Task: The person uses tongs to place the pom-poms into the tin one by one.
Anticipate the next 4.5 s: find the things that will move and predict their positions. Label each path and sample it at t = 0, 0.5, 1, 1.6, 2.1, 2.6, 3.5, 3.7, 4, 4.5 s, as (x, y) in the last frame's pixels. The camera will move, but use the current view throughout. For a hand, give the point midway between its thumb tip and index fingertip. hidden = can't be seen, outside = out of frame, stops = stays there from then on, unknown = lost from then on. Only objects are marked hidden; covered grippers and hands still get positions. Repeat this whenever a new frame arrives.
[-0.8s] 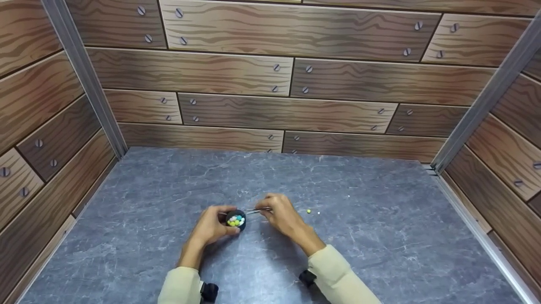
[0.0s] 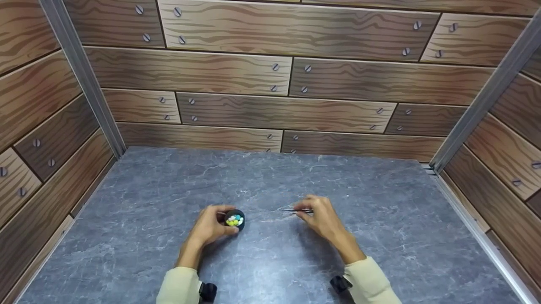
metal tweezers: (298, 211) (310, 213) (320, 211) (322, 209) (323, 210) (323, 210) (319, 210) (318, 209) (314, 210) (308, 211)
yellow pom-pom: (307, 211) (307, 211) (307, 211) (307, 211) (307, 211) (307, 211) (303, 212) (302, 211) (298, 210) (292, 212)
right hand: (302, 214) (312, 216) (321, 214) (329, 212) (330, 213) (331, 214) (331, 213) (329, 213) (324, 213) (317, 213)

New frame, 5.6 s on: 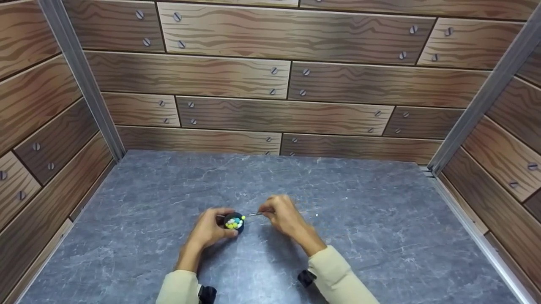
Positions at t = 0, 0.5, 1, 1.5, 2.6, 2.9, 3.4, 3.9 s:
metal tweezers: (259, 214) (251, 213) (248, 215) (253, 214) (328, 208) (340, 209) (344, 211) hidden
right hand: (269, 215) (260, 214) (259, 216) (262, 215) (338, 213) (348, 214) (354, 216) unknown

